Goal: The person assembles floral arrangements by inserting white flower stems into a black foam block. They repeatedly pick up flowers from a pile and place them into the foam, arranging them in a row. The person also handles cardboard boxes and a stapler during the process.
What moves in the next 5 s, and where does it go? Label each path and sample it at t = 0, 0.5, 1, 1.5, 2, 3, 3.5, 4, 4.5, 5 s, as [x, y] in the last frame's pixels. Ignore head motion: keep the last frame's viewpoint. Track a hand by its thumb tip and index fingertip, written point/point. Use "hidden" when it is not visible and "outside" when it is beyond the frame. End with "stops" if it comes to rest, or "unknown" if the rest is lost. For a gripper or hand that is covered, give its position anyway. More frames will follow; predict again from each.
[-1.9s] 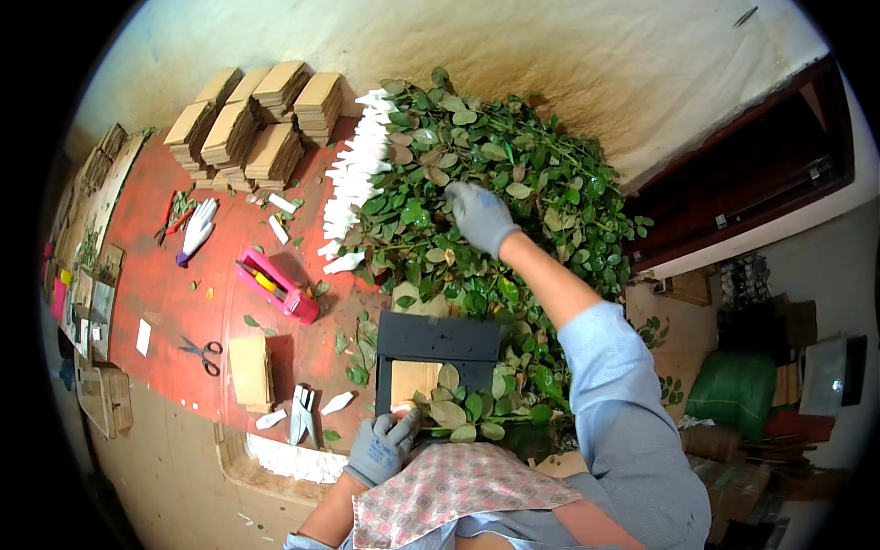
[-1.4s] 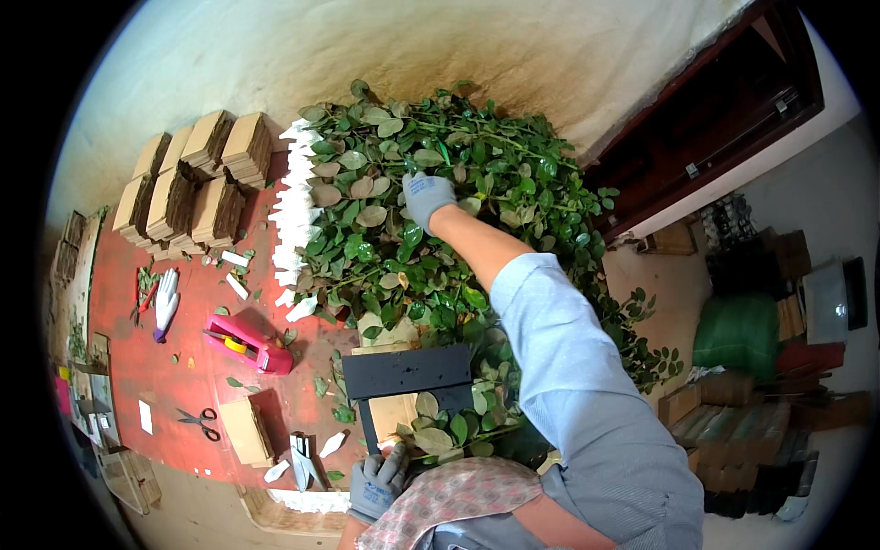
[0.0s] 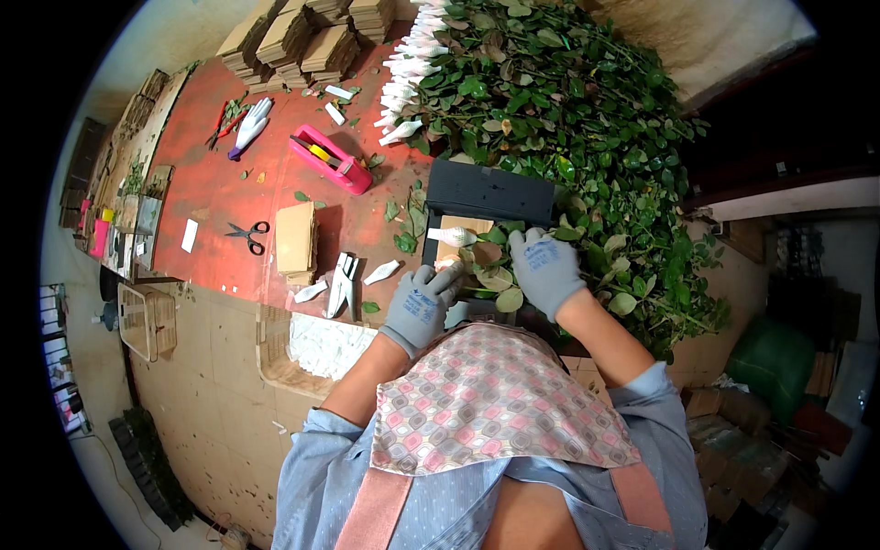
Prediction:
pink rose with leafy stem: [516, 245] [517, 247] [544, 223] [519, 264] [492, 268] [484, 266] [510, 263] stops
pink rose with leafy stem: hidden hidden hidden hidden hidden hidden hidden hidden [519, 37] outside
white mesh bud sleeve: [451, 236] [458, 247] [475, 204] [460, 251] [435, 252] [389, 270] [369, 270] stops
left hand: [447, 305]/[462, 283] [460, 310]/[465, 285] [457, 303]/[464, 289] [453, 308]/[463, 288] [446, 307]/[460, 285] [400, 283]/[405, 255] [444, 311]/[460, 277] [442, 314]/[457, 286] [442, 318]/[454, 286] [447, 308]/[460, 276]
right hand: [526, 257]/[524, 245] [534, 266]/[531, 253] [570, 242]/[563, 228] [543, 272]/[536, 262] [479, 259]/[466, 243] [471, 262]/[466, 253] [476, 228]/[466, 206] [522, 44]/[518, 40] [527, 65]/[523, 54] outside

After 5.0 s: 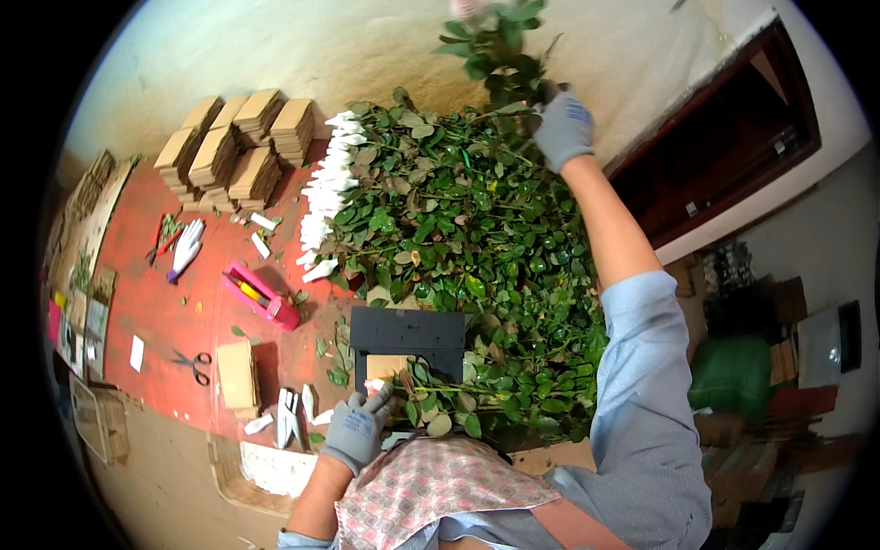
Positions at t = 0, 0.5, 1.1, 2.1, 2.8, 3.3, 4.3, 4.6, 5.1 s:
pink rose with leafy stem: [512, 66] [527, 79] [498, 169] [430, 380] [429, 380] [421, 376] stops
pink rose with leafy stem: hidden hidden hidden hidden hidden hidden hidden [399, 279] [384, 229]
white mesh bud sleeve: [465, 7] outside [425, 150] [374, 359] [369, 363] [360, 358] [326, 387] stops
white mesh bud sleeve: hidden hidden hidden [320, 270] [320, 270] [320, 270] [320, 270] [317, 268] [279, 211]
left hand: [385, 434]/[391, 403] [388, 425]/[397, 397] [390, 426]/[399, 397] [384, 428]/[391, 399] [371, 407]/[378, 377] [327, 369]/[329, 361] [387, 409]/[392, 383] stops
right hand: [527, 109]/[533, 95] [544, 85]/[548, 73] [561, 177]/[545, 158] [480, 372]/[476, 361] [405, 369]/[392, 352] [403, 367]/[396, 354] [394, 280]/[389, 264] [426, 281]/[420, 270] [439, 243]/[430, 229]

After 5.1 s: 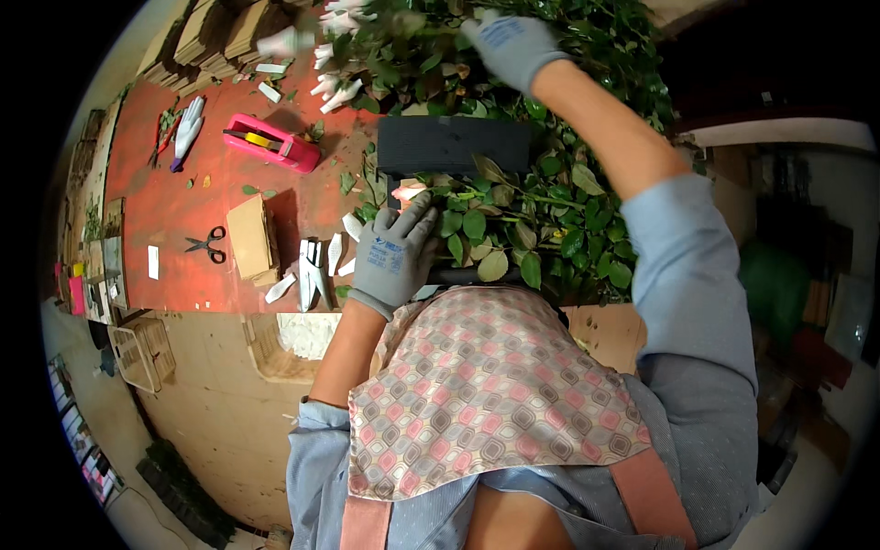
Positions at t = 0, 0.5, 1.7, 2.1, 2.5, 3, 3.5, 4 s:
pink rose with leafy stem: [481, 195] [481, 195] [481, 195] [481, 195] [424, 202] [424, 197] [429, 194] [452, 199]
pink rose with leafy stem: [419, 34] [513, 134] [480, 184] [479, 181] [469, 178] [464, 179] [472, 175] [480, 179]
white mesh bud sleeve: [282, 43] [364, 154] [411, 181] [341, 183] [339, 167] stops
left hand: [430, 245]/[433, 213] [433, 245]/[436, 212] [390, 197]/[396, 175] [325, 207]/[320, 202] [402, 202]/[394, 189] [427, 199]/[408, 190] [422, 205]/[405, 189] [404, 234]/[396, 207]
right hand: [493, 48]/[481, 32] [608, 158]/[603, 128] [452, 183]/[447, 172] [452, 180]/[440, 162] [441, 191]/[434, 172] [425, 190]/[423, 179] [436, 201]/[431, 182] [463, 217]/[452, 191]

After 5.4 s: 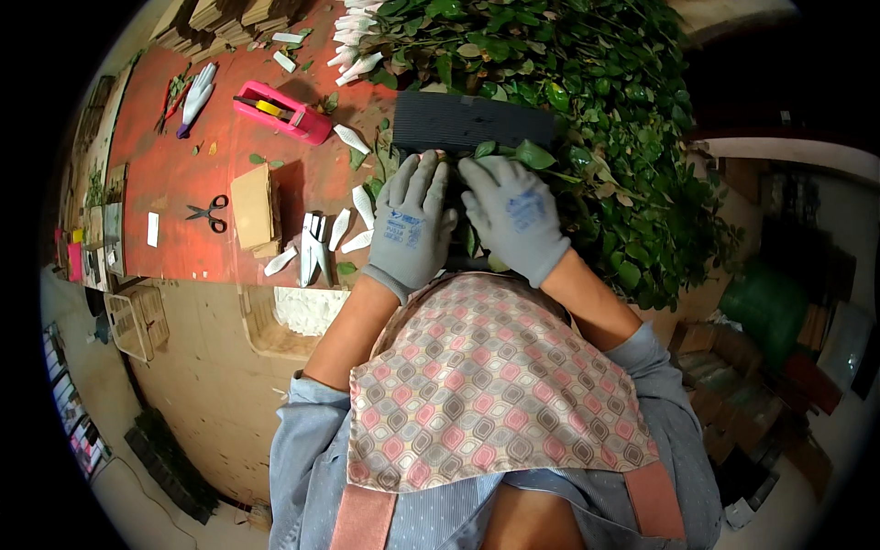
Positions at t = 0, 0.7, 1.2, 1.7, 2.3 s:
left hand: [445, 214]/[443, 163] [446, 220]/[449, 167] [356, 238]/[342, 200] [372, 225]/[368, 208] [298, 339]/[287, 315]
right hand: [473, 196]/[471, 163] [507, 200]/[548, 160] [483, 222]/[508, 172] [474, 221]/[494, 174] [471, 220]/[491, 176]

